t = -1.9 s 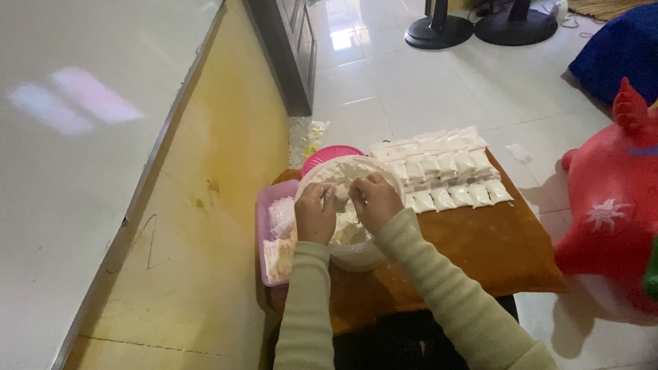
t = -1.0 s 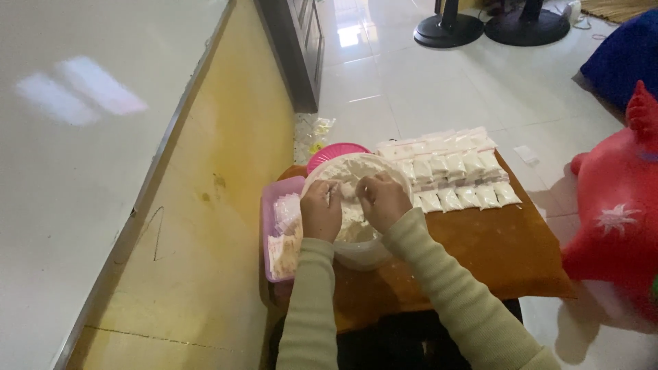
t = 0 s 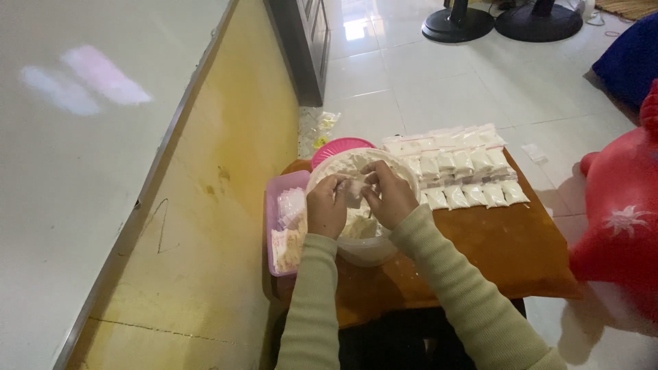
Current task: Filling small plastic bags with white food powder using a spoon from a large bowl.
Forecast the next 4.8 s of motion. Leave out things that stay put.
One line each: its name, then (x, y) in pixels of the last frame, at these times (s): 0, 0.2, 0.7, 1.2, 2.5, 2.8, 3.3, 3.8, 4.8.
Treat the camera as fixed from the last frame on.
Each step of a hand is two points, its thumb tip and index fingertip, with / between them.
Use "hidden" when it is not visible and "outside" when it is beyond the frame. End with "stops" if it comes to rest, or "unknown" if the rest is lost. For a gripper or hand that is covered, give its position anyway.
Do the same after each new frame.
left hand: (344, 182)/(348, 184) (346, 182)/(351, 185) (349, 184)/(355, 187) (355, 190)/(357, 185) (343, 185)/(332, 186) (349, 189)/(335, 183) (348, 189)/(338, 187) (353, 190)/(342, 190) (353, 192)/(342, 193)

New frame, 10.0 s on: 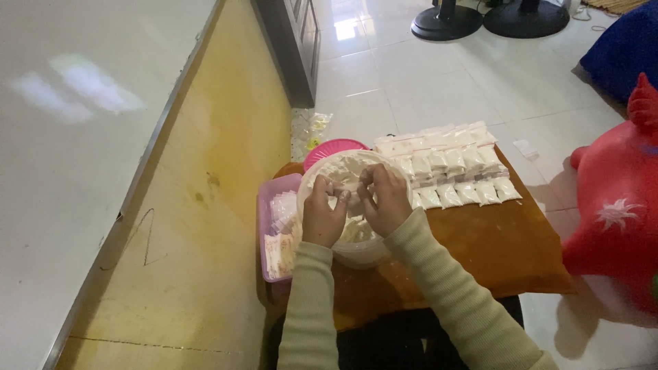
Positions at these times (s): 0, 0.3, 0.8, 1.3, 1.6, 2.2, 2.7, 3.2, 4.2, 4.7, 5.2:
small zip bag of white powder: (350, 195) (353, 192) (353, 184) (404, 158) (459, 176) (502, 184) (490, 212) (469, 212) (434, 218) (420, 224) (425, 210)
left hand: (348, 193)/(334, 194) (343, 190)/(327, 193) (338, 185)/(323, 192) (339, 178)/(324, 186) (340, 180)/(323, 187) (345, 184)/(333, 184) (345, 183)/(334, 183) (344, 175)/(335, 184) stops
right hand: (361, 188)/(363, 180) (366, 183)/(371, 176) (349, 196)/(358, 167) (388, 168)/(396, 153) (458, 179)/(460, 170) (506, 186)/(519, 171) (496, 210)/(501, 184) (468, 211)/(470, 183) (434, 214)/(433, 192) (418, 221)/(414, 195) (424, 212)/(417, 189)

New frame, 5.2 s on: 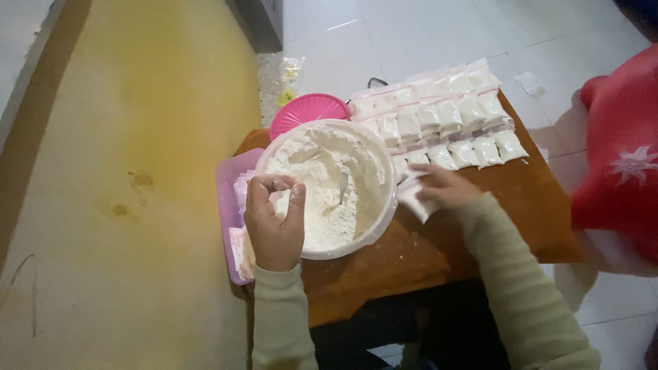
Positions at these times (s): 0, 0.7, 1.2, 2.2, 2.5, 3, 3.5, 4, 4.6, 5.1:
small zip bag of white powder: (414, 198) (507, 142) (505, 145) (515, 153) stops
small clear zip bag: hidden hidden hidden hidden hidden hidden hidden hidden (242, 207) (266, 220)
left hand: (299, 184)/(291, 193) (302, 189)/(287, 192) (303, 189)/(288, 195) (301, 186)/(289, 187) (306, 184)/(294, 191) (208, 208)/(196, 219) (256, 207)/(245, 205) (260, 199)/(255, 196) (215, 194)/(217, 189) (244, 193)/(241, 176)
right hand: (413, 201)/(405, 170) (516, 141)/(522, 127) (514, 137)/(525, 131) (488, 136)/(496, 124) (318, 196)/(321, 178) (327, 180)/(330, 175) (317, 188)/(321, 176) (320, 189)/(322, 177) (322, 193)/(325, 180) (323, 187)/(328, 174)

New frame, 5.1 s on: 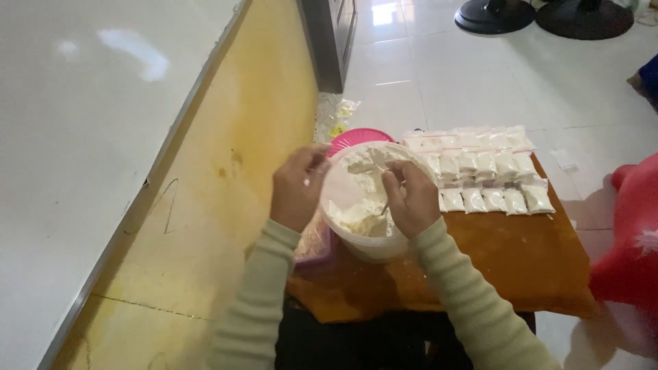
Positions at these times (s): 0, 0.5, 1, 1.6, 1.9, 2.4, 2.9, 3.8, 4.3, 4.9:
small clear zip bag: (339, 187) (368, 177) (367, 192) (367, 194) (362, 191) (370, 186) (378, 179) (376, 181) stops
left hand: (328, 163)/(330, 150) (374, 181)/(362, 152) (357, 182)/(348, 164) (360, 186)/(348, 163) (357, 185)/(346, 164) (363, 188)/(353, 166) (390, 202)/(371, 155) (383, 193)/(369, 168) (381, 198)/(369, 172) (383, 199)/(372, 177)
right hand: (385, 174)/(388, 167) (379, 181)/(383, 167) (379, 183)/(384, 169) (381, 184)/(378, 175) (374, 193)/(371, 189) (383, 182)/(387, 193) (392, 166)/(385, 189) (386, 173)/(381, 193) (373, 179)/(376, 197) (375, 179)/(381, 194)

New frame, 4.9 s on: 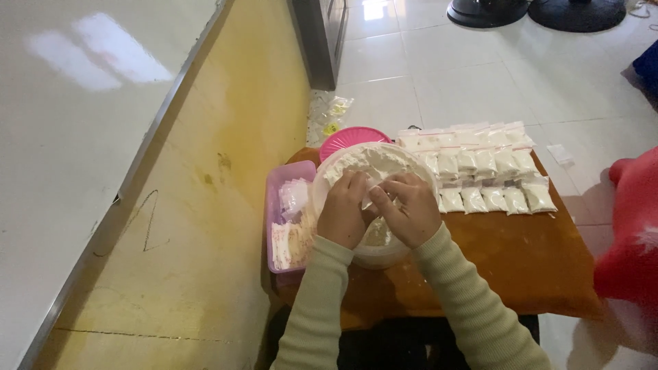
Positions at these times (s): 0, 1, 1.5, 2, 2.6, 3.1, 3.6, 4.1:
small clear zip bag: (369, 193) (346, 186) (332, 183) (329, 179) (329, 178) (329, 178) (364, 191) (367, 195)
metal spoon: hidden (388, 202) (364, 201) (368, 178) (365, 182) (371, 177) (426, 146) (397, 171)
left hand: (379, 206)/(367, 184) (369, 172)/(346, 173) (353, 175)/(337, 169) (349, 172)/(339, 168) (353, 169)/(342, 173) (351, 166)/(342, 173) (376, 198)/(355, 198) (382, 197)/(360, 198)
right hand: (371, 188)/(377, 203) (398, 179)/(408, 162) (367, 205)/(363, 205) (375, 170)/(379, 168) (374, 172)/(376, 175) (380, 166)/(383, 167) (457, 133)/(456, 125) (418, 168)/(422, 163)

